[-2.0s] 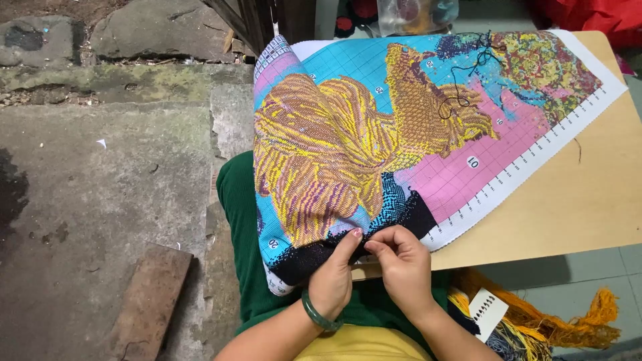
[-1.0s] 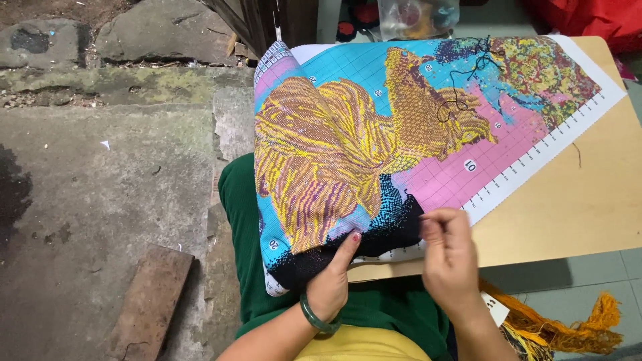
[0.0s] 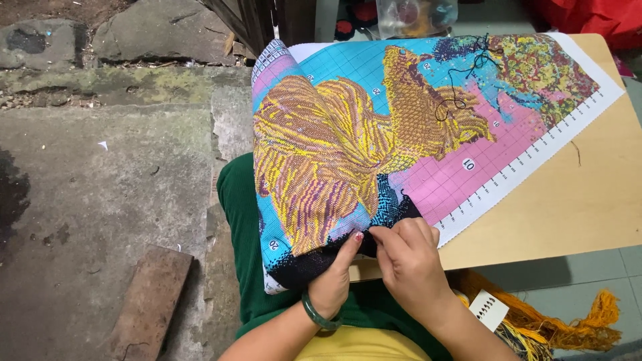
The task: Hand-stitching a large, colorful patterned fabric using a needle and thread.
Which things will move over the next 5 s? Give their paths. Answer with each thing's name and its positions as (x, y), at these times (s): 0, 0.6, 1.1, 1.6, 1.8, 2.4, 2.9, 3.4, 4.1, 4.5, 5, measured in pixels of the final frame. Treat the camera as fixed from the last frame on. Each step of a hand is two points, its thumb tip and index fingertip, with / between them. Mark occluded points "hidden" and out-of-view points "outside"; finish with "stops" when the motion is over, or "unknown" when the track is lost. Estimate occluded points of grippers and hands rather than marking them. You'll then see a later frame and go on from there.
sewing needle with black thread: (367, 231) (367, 228) (366, 227) (367, 225) (368, 224) (369, 227) (365, 233) (389, 250) (499, 246) (371, 257) (365, 241)
left hand: (359, 238)/(355, 217) (360, 238)/(358, 216) (359, 236)/(355, 216) (358, 235)/(355, 215) (354, 232)/(361, 214) (356, 234)/(365, 218) (359, 237)/(380, 232) (356, 235)/(371, 226) (356, 234)/(363, 225) (362, 235)/(378, 240) (353, 237)/(369, 234)
right hand: (381, 243)/(371, 230) (383, 237)/(371, 226) (383, 237)/(370, 227) (383, 234)/(372, 226) (382, 226)/(373, 227) (388, 231)/(372, 227) (377, 259)/(371, 254) (401, 254)/(393, 248) (510, 251)/(515, 248) (383, 257)/(371, 257) (373, 248)/(366, 245)

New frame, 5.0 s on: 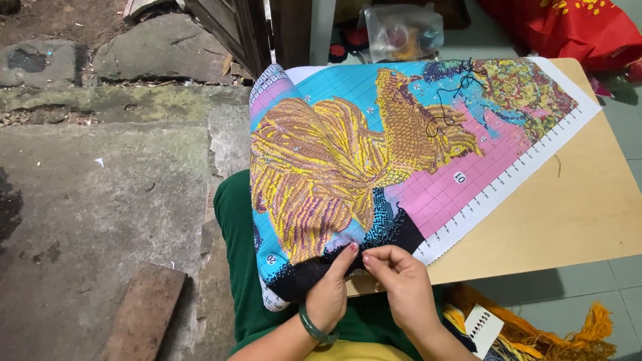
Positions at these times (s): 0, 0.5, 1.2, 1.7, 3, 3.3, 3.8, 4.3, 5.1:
sewing needle with black thread: (362, 254) (362, 252) (362, 252) (361, 254) (442, 229) (440, 220) (447, 187) (459, 166) (391, 237)
left hand: (350, 249)/(366, 247) (352, 248)/(368, 248) (352, 246)/(369, 244) (350, 245)/(365, 242) (353, 248)/(365, 240) (352, 249)/(362, 241) (359, 259)/(370, 252) (361, 264)/(367, 253) (355, 249)/(364, 242)
right hand: (369, 261)/(362, 258) (370, 257)/(363, 256) (368, 258)/(364, 257) (369, 259)/(365, 261) (448, 228)/(448, 233) (445, 223)/(443, 223) (452, 188)/(453, 189) (468, 164)/(469, 172) (405, 245)/(394, 240)

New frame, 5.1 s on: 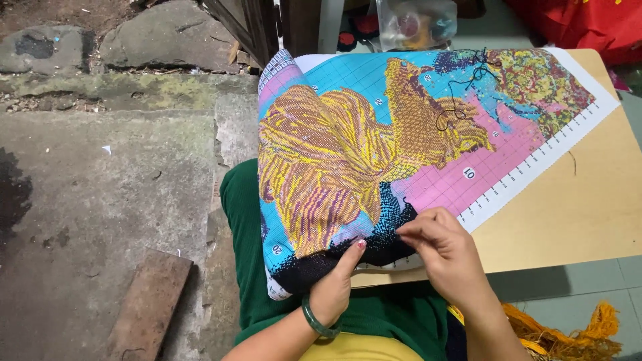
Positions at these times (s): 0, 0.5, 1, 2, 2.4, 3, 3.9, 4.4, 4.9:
sewing needle with black thread: (395, 232) (371, 235) (372, 234) (371, 230) (369, 232) (404, 247) (369, 248) (367, 244) (367, 241)
right hand: (410, 240)/(398, 235) (390, 247)/(379, 232) (390, 247)/(379, 232) (391, 234)/(374, 230) (388, 236)/(373, 232) (412, 250)/(420, 250) (378, 253)/(371, 250) (375, 249)/(369, 247) (374, 245)/(369, 245)

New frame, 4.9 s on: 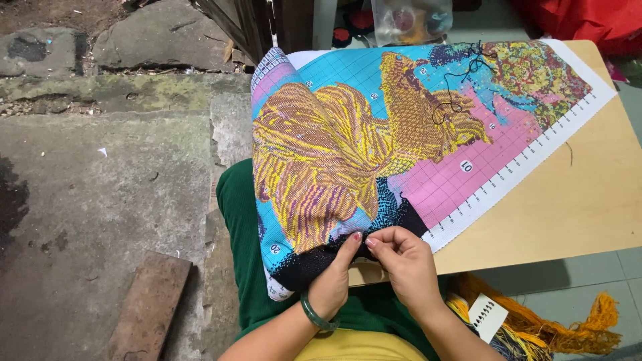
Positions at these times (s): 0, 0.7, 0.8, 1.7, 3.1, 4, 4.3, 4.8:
sewing needle with black thread: (365, 239) (365, 237) (365, 237) (363, 243) (417, 211) (368, 229) stops
right hand: (373, 243)/(367, 243) (372, 241)/(368, 243) (371, 240)/(367, 243) (370, 247)/(369, 249) (426, 208)/(422, 209) (385, 241)/(374, 228) stops

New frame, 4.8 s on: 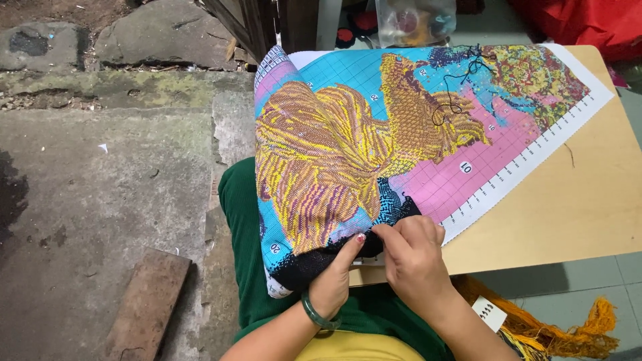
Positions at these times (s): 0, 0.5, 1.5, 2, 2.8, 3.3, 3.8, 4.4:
sewing needle with black thread: (370, 229) (372, 225) (363, 232) (438, 257) (369, 239) (370, 236) (366, 238) (364, 232)
left hand: (358, 239)/(364, 221) (359, 234)/(368, 219) (358, 238)/(374, 226) (360, 237)/(372, 229) (358, 236)/(374, 233) (358, 236)/(373, 231) (355, 229)/(370, 232) (351, 227)/(379, 225)
right hand: (386, 241)/(376, 227) (386, 224)/(376, 226) (376, 240)/(363, 230) (442, 259)/(451, 259) (376, 247)/(371, 242) (377, 243)/(372, 241) (373, 244)/(370, 243) (373, 236)/(379, 208)

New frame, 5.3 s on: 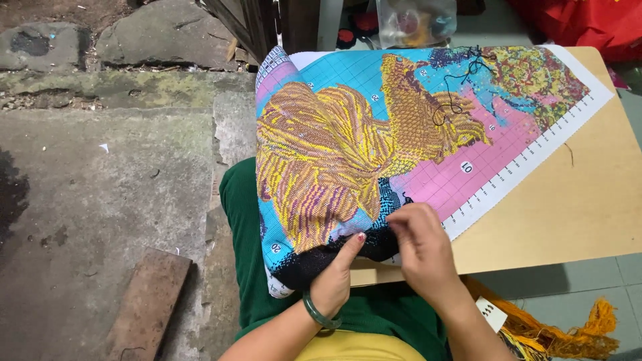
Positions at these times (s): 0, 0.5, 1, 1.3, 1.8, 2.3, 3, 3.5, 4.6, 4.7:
sewing needle with black thread: (386, 220) (371, 227) (370, 226) (374, 224) (372, 226) (366, 234) (381, 243) (373, 238) (368, 241) (368, 241)
left hand: (360, 238)/(364, 219) (360, 239)/(367, 222) (361, 240)/(366, 222) (358, 235)/(370, 221) (359, 235)/(373, 225) (360, 235)/(382, 233) (356, 235)/(371, 227) (360, 236)/(370, 225) (356, 232)/(370, 233) (357, 232)/(370, 235)
right hand: (397, 227)/(390, 219) (388, 240)/(375, 226) (387, 241)/(375, 223) (386, 226)/(375, 225) (389, 228)/(376, 228) (375, 244)/(365, 238) (389, 247)/(383, 247) (378, 244)/(374, 243) stops

